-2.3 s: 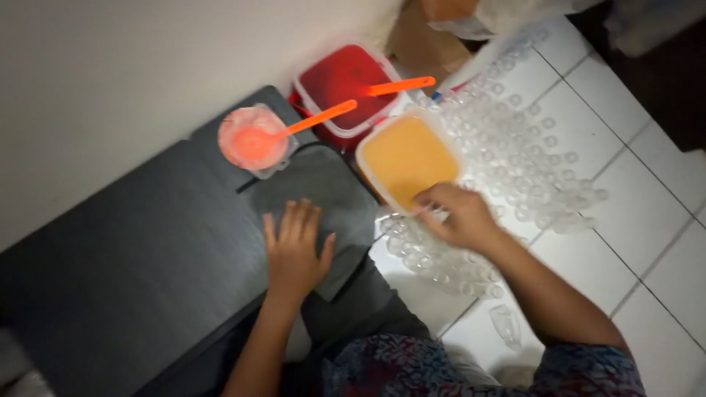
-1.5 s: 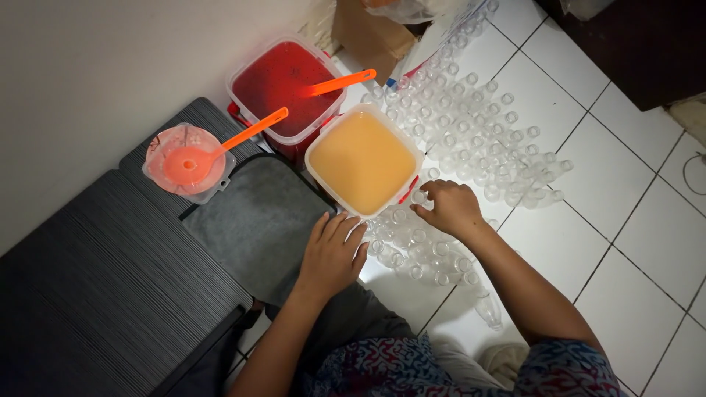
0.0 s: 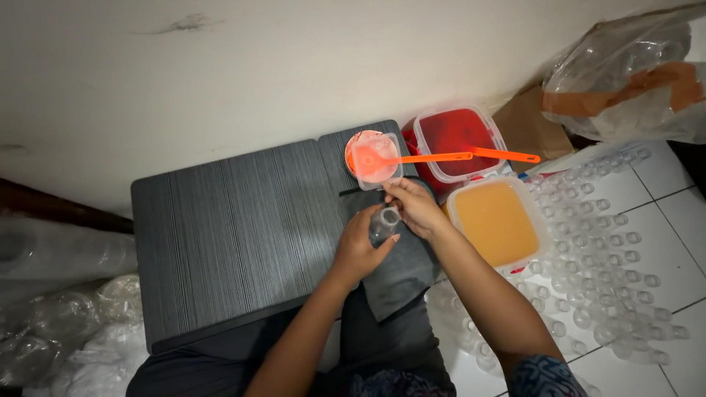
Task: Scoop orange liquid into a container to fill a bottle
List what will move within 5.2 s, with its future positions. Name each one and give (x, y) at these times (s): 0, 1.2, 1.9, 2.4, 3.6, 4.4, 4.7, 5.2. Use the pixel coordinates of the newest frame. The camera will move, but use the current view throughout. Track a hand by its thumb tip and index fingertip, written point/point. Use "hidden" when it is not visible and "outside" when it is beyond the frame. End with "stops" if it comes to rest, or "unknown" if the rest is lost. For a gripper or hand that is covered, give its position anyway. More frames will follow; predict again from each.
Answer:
clear plastic bottle: (383, 225) (385, 228) (388, 226) (401, 226) stops
clear square funnel container: (377, 158) (403, 211) (400, 214) (410, 217) (404, 216) (407, 214) (409, 213) (414, 212)
orange plastic ladle: (410, 159) (410, 159) (421, 151) (517, 227) (501, 234) (538, 226) (535, 222) (481, 230)
left hand: (398, 238)/(382, 207) (396, 243)/(384, 212) (398, 241)/(386, 208) (410, 241)/(398, 206) (408, 241)/(396, 203) (406, 242)/(396, 205) stops
right hand: (386, 184)/(386, 188) (428, 194)/(427, 202) (439, 146)/(427, 145) (542, 235)/(527, 232) (520, 241)/(507, 238) (588, 242)/(556, 233) (601, 242)/(557, 226) (522, 245)/(496, 232)

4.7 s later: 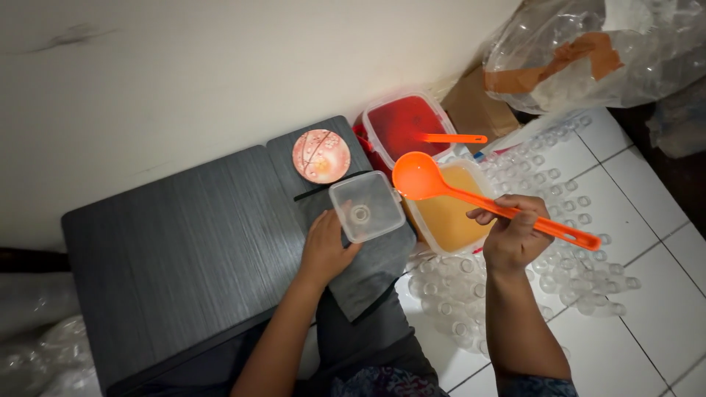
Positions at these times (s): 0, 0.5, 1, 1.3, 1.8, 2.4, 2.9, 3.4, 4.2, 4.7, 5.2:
orange plastic ladle: (480, 201) (426, 217) (420, 220) (419, 223) (415, 226) (411, 232) (446, 217) (464, 212) (464, 215) (487, 208) (458, 212)
right hand: (538, 213)/(500, 202) (466, 226)/(444, 216) (449, 231)/(435, 223) (449, 236)/(433, 228) (442, 244)/(428, 234) (438, 258)/(426, 242) (485, 254)/(468, 244) (478, 221)/(471, 217) (486, 218)/(472, 215) (526, 219)/(501, 210) (518, 225)/(479, 208)

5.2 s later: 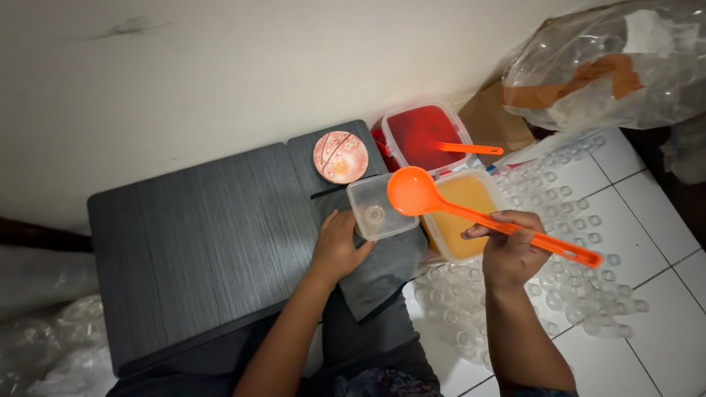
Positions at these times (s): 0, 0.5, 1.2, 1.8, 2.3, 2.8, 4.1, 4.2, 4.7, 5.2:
orange plastic ladle: (478, 217) (444, 221) (440, 223) (437, 225) (432, 231) (427, 236) (464, 224) (468, 224) (489, 221) (496, 215)
right hand: (536, 233)/(496, 216) (487, 236)/(461, 220) (477, 237)/(453, 223) (471, 242)/(450, 228) (458, 250)/(441, 239) (452, 267)/(438, 255) (475, 232)/(469, 227) (481, 231)/(473, 226) (518, 228)/(503, 222) (551, 235)/(520, 217)

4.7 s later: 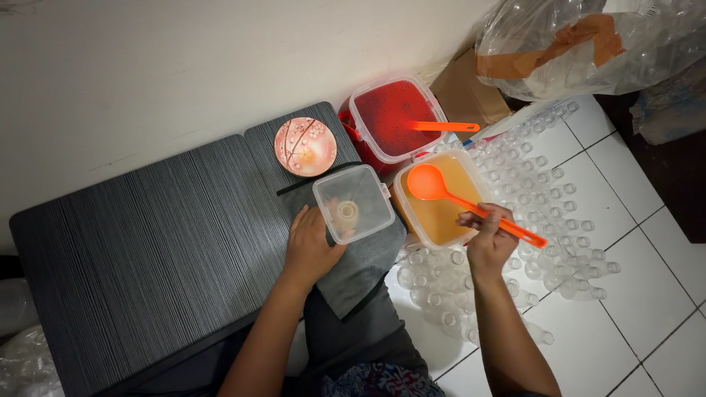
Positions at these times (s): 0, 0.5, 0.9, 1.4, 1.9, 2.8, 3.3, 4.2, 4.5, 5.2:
orange plastic ladle: (468, 205) (476, 203) (430, 215) (420, 219) (411, 226) (402, 243) (441, 218) (445, 213) (449, 211) (480, 206)
right hand: (498, 211)/(482, 205) (535, 225)/(501, 204) (480, 235)/(453, 214) (462, 239)/(440, 220) (437, 249)/(422, 232) (423, 287)/(411, 267) (478, 267)/(462, 246) (449, 224)/(445, 218) (460, 217)/(453, 212) (520, 215)/(499, 207)

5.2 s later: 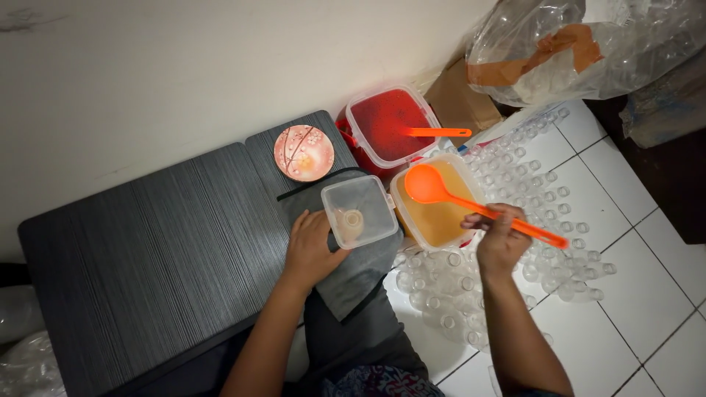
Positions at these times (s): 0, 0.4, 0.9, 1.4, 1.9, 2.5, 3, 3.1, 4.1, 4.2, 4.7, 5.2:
orange plastic ladle: (473, 206) (470, 212) (429, 220) (419, 227) (414, 236) (463, 207) (446, 214) (441, 213) (475, 203) (483, 202) (451, 213) (421, 217)
right hand: (511, 214)/(491, 207) (525, 228)/(493, 210) (462, 235)/(444, 220) (448, 248)/(432, 233) (440, 273)/(427, 258) (494, 255)/(480, 234) (448, 224)/(450, 215) (443, 224)/(444, 215) (498, 211)/(490, 203) (508, 210)/(499, 202) (488, 227)/(471, 212) (447, 232)/(438, 217)

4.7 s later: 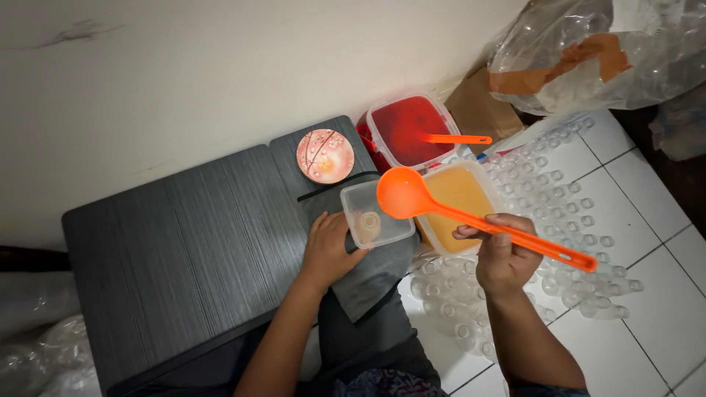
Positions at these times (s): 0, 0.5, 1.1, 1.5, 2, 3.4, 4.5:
orange plastic ladle: (470, 219) (440, 222) (434, 235) (430, 248) (497, 221) (474, 216) (478, 212)
right hand: (507, 234)/(490, 219) (465, 238)/(456, 223) (457, 257)/(447, 249) (445, 277)/(440, 270) (528, 247)/(514, 231) (494, 221)/(487, 214) (524, 224)/(500, 208)

